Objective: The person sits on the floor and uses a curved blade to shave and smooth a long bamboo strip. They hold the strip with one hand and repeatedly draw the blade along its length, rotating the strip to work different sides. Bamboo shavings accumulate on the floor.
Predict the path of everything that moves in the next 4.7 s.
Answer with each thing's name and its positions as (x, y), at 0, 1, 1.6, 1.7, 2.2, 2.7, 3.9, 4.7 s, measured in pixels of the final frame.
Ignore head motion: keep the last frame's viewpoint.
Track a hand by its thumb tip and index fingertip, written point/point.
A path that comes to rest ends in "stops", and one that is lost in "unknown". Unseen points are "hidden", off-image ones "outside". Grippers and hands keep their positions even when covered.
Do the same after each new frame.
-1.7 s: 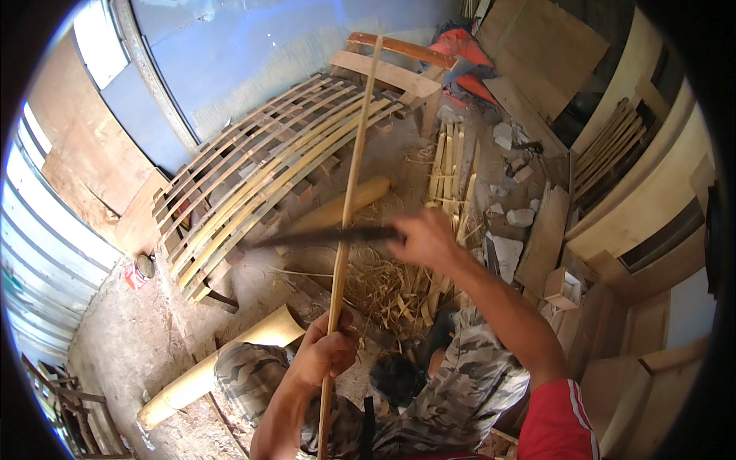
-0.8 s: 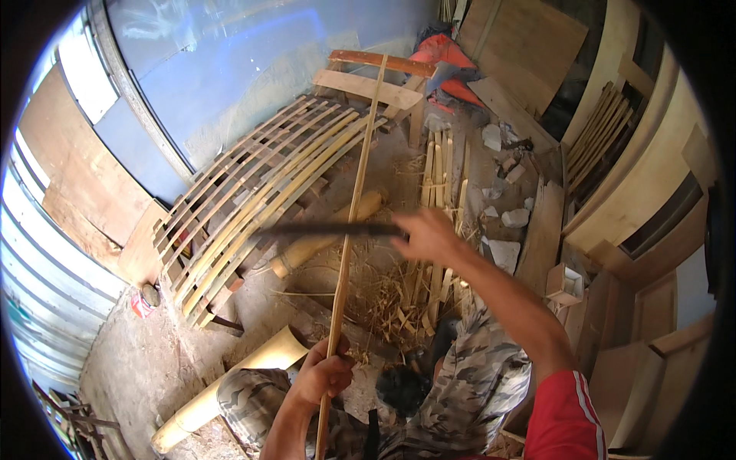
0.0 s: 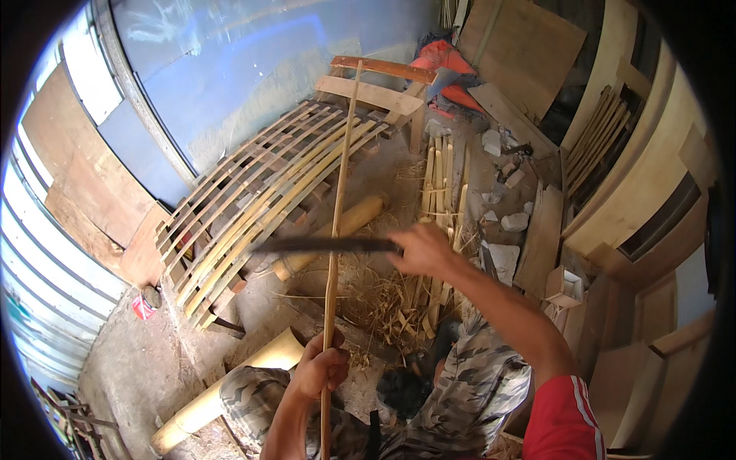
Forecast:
long flat bamboo strip: (333, 262) (380, 251) (399, 238) (391, 240) (372, 267) (358, 289) (332, 309) (329, 301)
dark curved machete: (336, 245) (432, 150) (450, 148) (440, 148) (400, 160) (390, 157) (311, 301) (319, 302)
left hand: (343, 354)/(336, 347) (351, 380)/(352, 367) (359, 364)/(378, 366) (365, 338)/(385, 342) (358, 324)/(378, 324) (361, 338)/(367, 339) (350, 326)/(343, 315) (357, 336)/(345, 307)
right hand: (393, 257)/(394, 247) (419, 174)/(416, 188) (423, 169)/(418, 179) (412, 180)/(408, 189) (386, 215)/(394, 217) (389, 214)/(397, 218) (367, 305)/(372, 296) (362, 299)/(370, 291)

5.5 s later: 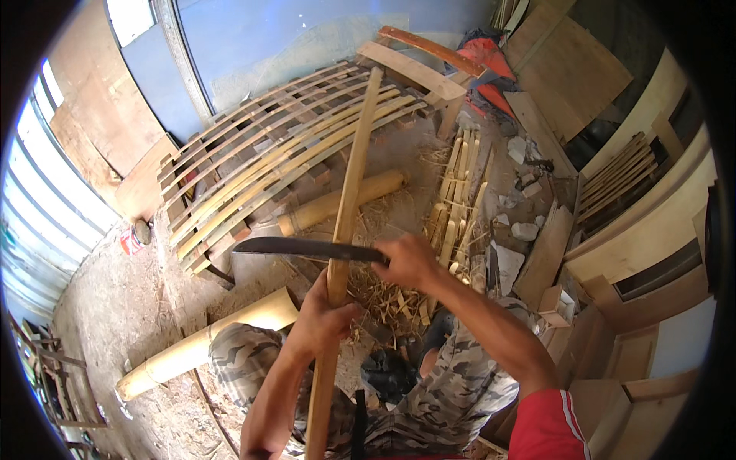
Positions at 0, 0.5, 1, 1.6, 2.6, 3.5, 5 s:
long flat bamboo strip: (338, 264) (335, 264) (339, 259) (353, 258) (367, 251) (360, 248) (361, 240)
dark curved machete: (319, 248) (318, 252) (332, 230) (361, 217) (407, 169) (365, 219) (327, 278)
left hand: (362, 315)/(347, 277) (357, 309)/(346, 280) (356, 314)/(342, 279) (356, 326)/(343, 290) (366, 334)/(354, 293) (366, 322)/(354, 283) (362, 319)/(354, 293)
right hand: (375, 269)/(382, 261) (372, 271)/(379, 264) (377, 255)/(381, 249) (393, 247)/(398, 242) (423, 216)/(428, 215) (411, 239)/(413, 231) (391, 286)/(399, 273)

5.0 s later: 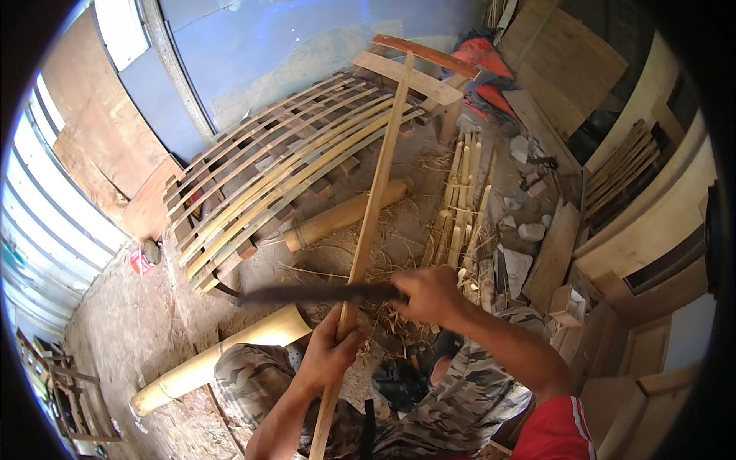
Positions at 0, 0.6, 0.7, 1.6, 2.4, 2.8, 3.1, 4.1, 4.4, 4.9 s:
long flat bamboo strip: (362, 255) (349, 260) (355, 261) (356, 269) (354, 267) (348, 267) (353, 268) (374, 275) (365, 272) (367, 280)
dark curved machete: (331, 293) (325, 309) (328, 293) (351, 243) (346, 255) (341, 246) (335, 273) (418, 176) (385, 198) (470, 183)
left hand: (365, 332)/(358, 307) (365, 329)/(356, 305) (367, 327)/(357, 298) (365, 335)/(348, 294) (355, 344)/(343, 302) (355, 339)/(342, 297) (355, 344)/(343, 302) (352, 371)/(346, 332) (346, 378)/(337, 340) (333, 389)/(330, 360)
right hand: (394, 299)/(401, 285) (393, 304)/(398, 293) (392, 297)/(399, 287) (398, 257)/(408, 253) (399, 273)/(406, 267) (398, 267)/(403, 260) (398, 263)/(403, 256) (451, 212)/(456, 210) (440, 210)/(445, 206) (460, 195)/(467, 208)

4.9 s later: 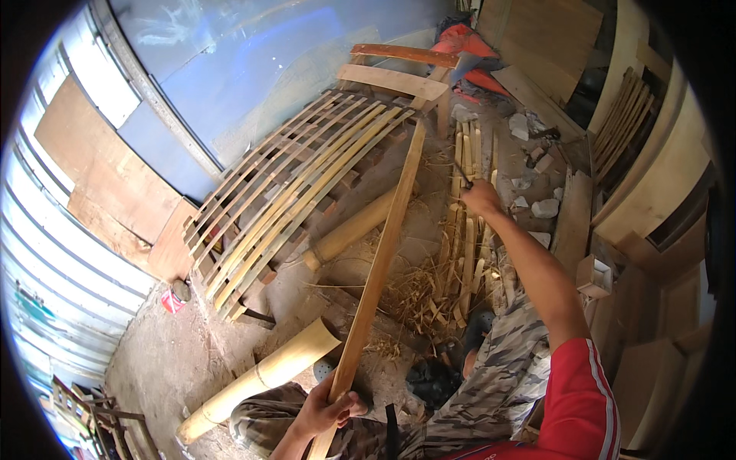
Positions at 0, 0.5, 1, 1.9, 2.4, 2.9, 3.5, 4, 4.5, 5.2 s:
long flat bamboo strip: (374, 287) (402, 260) (409, 254) (412, 251) (372, 287) (364, 295) (352, 296) (356, 303) (371, 291) (354, 290)
dark curved machete: (463, 175) (459, 128) (447, 144) (453, 136) (346, 311) (348, 334) (343, 324) (356, 239) (383, 200) (360, 253)
left hand: (355, 395)/(350, 368) (360, 358)/(375, 349) (388, 265)/(397, 273) (399, 335)/(415, 322) (390, 338)/(380, 309) (381, 347)/(361, 307) (373, 345)/(356, 311) (375, 347)/(359, 311) (379, 359)/(368, 324) (372, 366)/(362, 329)
right hand: (456, 189)/(466, 199) (423, 174)/(426, 176) (417, 192)/(418, 188) (424, 187)/(423, 188) (406, 311)/(414, 296) (403, 308)/(409, 296) (400, 302)/(406, 290) (409, 260)/(416, 254) (433, 228)/(439, 224) (408, 267)/(412, 258)

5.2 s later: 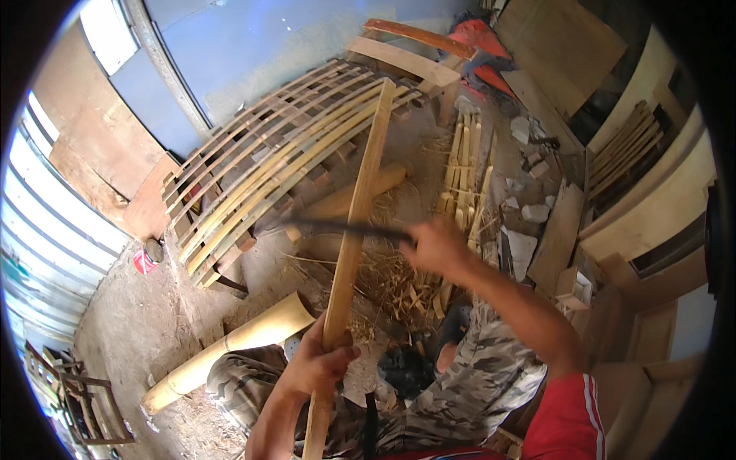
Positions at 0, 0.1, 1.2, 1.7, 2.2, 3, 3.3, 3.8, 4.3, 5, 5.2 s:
long flat bamboo strip: (346, 269) (346, 269) (353, 273) (356, 265) (352, 265) (358, 270) (362, 256) (381, 241) (404, 247) (410, 256) (387, 259)
dark curved machete: (354, 229) (340, 245) (335, 250) (355, 225) (347, 219) (344, 241) (478, 177) (453, 128) (436, 164) (442, 234) (339, 311)
left hand: (358, 354)/(350, 312) (361, 350)/(352, 308) (371, 339)/(362, 296) (363, 341)/(355, 295) (366, 340)/(357, 297) (369, 345)/(358, 299) (362, 353)/(356, 310) (348, 314)/(369, 318) (368, 311)/(387, 329) (399, 336)/(401, 313) (394, 332)/(391, 304)
right hand: (403, 250)/(408, 241) (399, 263)/(403, 253) (393, 258)/(400, 249) (409, 230)/(413, 222) (405, 249)/(409, 241) (403, 246)/(408, 237) (467, 180)/(476, 191) (441, 187)/(441, 203) (415, 251)/(411, 249) (424, 251)/(433, 256) (409, 305)/(416, 296)

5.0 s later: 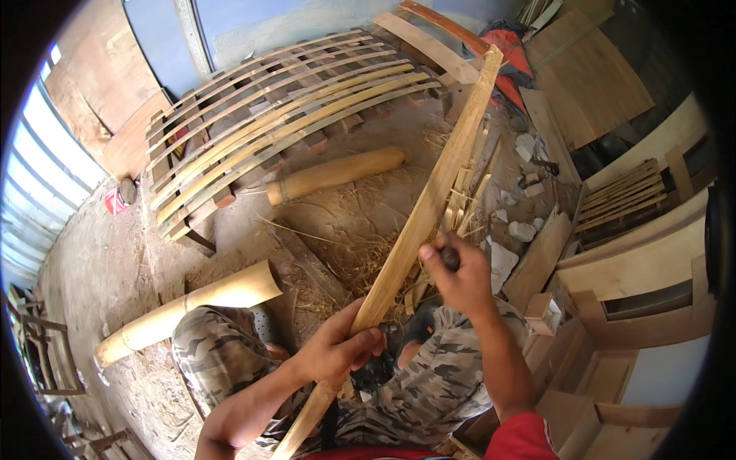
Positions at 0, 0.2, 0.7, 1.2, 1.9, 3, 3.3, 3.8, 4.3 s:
long flat bamboo strip: (407, 251) (382, 249) (364, 264) (368, 286) (370, 273) (384, 266) (387, 261) (397, 251) (405, 245)
dark curved machete: (446, 236) (318, 295) (323, 284) (351, 241) (333, 277) (366, 239) (364, 249) (381, 241) (391, 230)
left hand: (380, 335)/(384, 309) (375, 330)/(375, 298) (371, 333)/(372, 306) (363, 325)/(372, 294) (369, 342)/(366, 294) (370, 357)/(367, 298) (372, 355)/(370, 296) (367, 360)/(369, 303) (363, 357)/(366, 300)
right hand: (424, 250)/(431, 256) (395, 303)/(405, 295) (395, 295)/(396, 282) (405, 281)/(415, 279) (405, 286)/(411, 280) (414, 261)/(419, 254) (419, 267)/(422, 256) (441, 252)/(446, 246) (447, 235)/(457, 235)

